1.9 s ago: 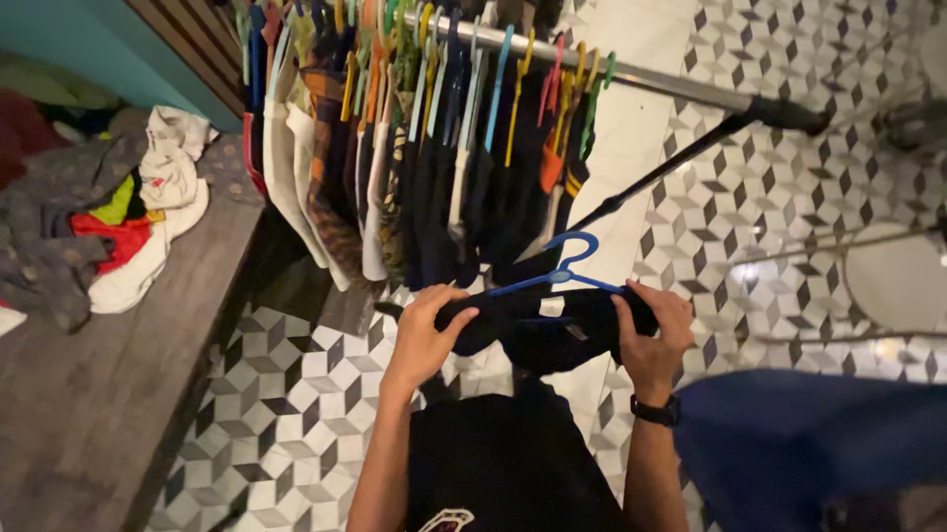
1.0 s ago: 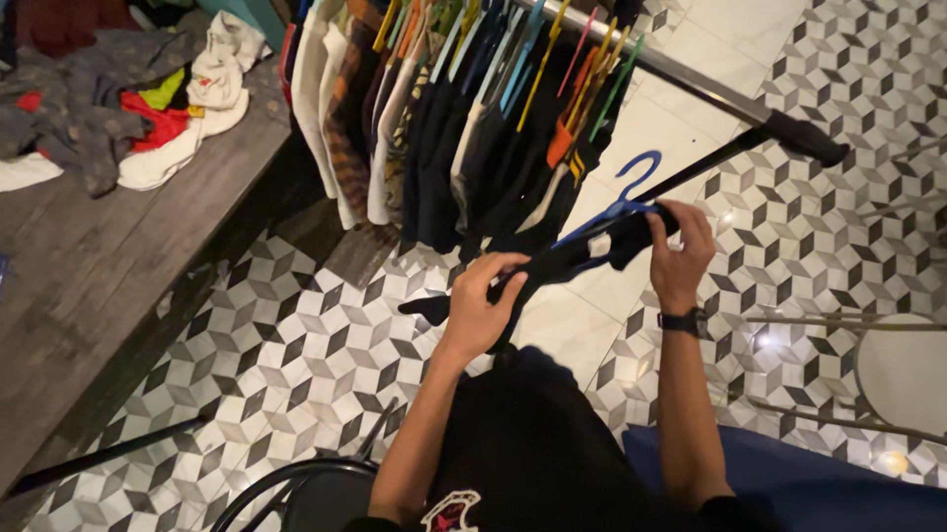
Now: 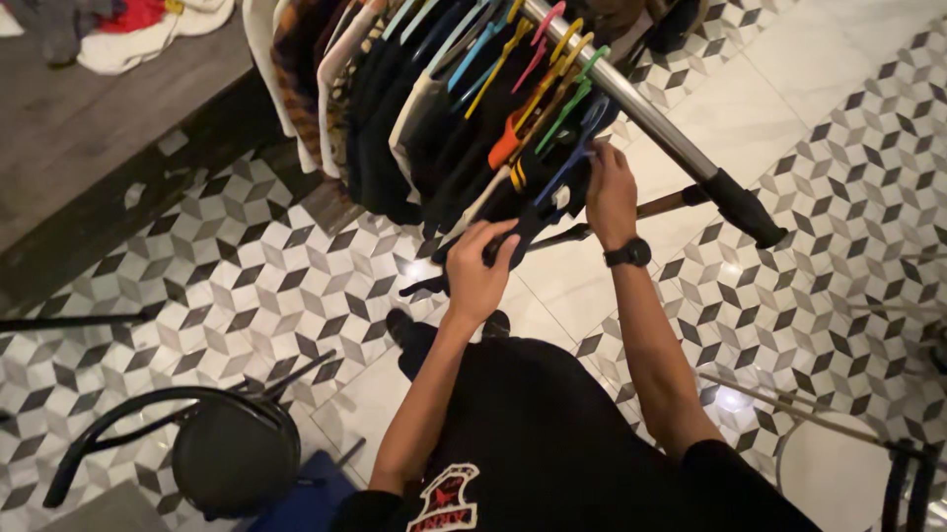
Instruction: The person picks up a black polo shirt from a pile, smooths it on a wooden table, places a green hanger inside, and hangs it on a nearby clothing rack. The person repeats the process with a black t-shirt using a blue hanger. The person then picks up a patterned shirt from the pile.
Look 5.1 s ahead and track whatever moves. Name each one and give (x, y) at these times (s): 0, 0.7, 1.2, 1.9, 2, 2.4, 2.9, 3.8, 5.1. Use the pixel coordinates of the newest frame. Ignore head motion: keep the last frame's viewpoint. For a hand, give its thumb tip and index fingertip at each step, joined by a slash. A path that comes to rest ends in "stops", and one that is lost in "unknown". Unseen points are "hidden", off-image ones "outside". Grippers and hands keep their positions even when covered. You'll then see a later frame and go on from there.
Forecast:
black t-shirt on blue hanger: (545, 207) (553, 181) (547, 178) (538, 200) (538, 200) (538, 200) (538, 200) hidden hidden
left hand: (516, 237)/(513, 223) (551, 199)/(547, 180) (530, 225)/(522, 206) (411, 314)/(403, 297) (392, 323)/(379, 303) (303, 380)/(261, 354) (185, 451)/(118, 440) (148, 198)/(74, 172) outside
right hand: (597, 159)/(592, 144) (611, 106)/(613, 95) (603, 107)/(614, 85) (555, 257)/(560, 233) (541, 269)/(543, 247) (386, 318)/(380, 286) (258, 384)/(242, 329) (199, 162)/(179, 102) outside

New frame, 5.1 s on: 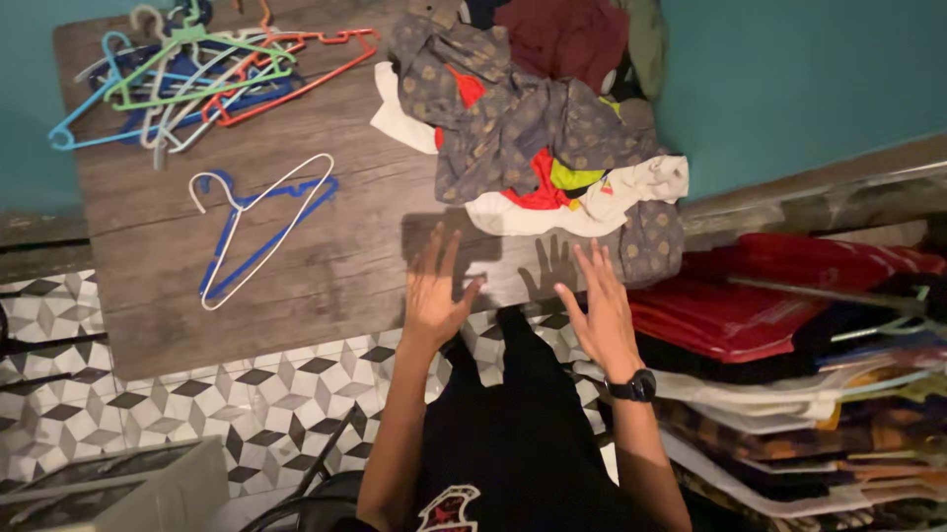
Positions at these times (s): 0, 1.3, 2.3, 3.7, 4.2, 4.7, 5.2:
gray patterned shirt: (511, 121) (523, 87) (533, 111) (553, 92) (515, 99) (357, 136) (401, 217)
left hand: (484, 281)/(455, 229) (507, 97)/(509, 73) (545, 132)/(540, 114) (576, 113)/(559, 30) (404, 146)/(413, 133) (29, 209)/outside (290, 150)/(262, 136)
right hand: (559, 288)/(580, 245) (600, 126)/(612, 100) (589, 134)/(601, 105) (617, 100)/(602, 85) (625, 59)/(612, 35) (676, 95)/(619, 57) (501, 148)/(503, 134)

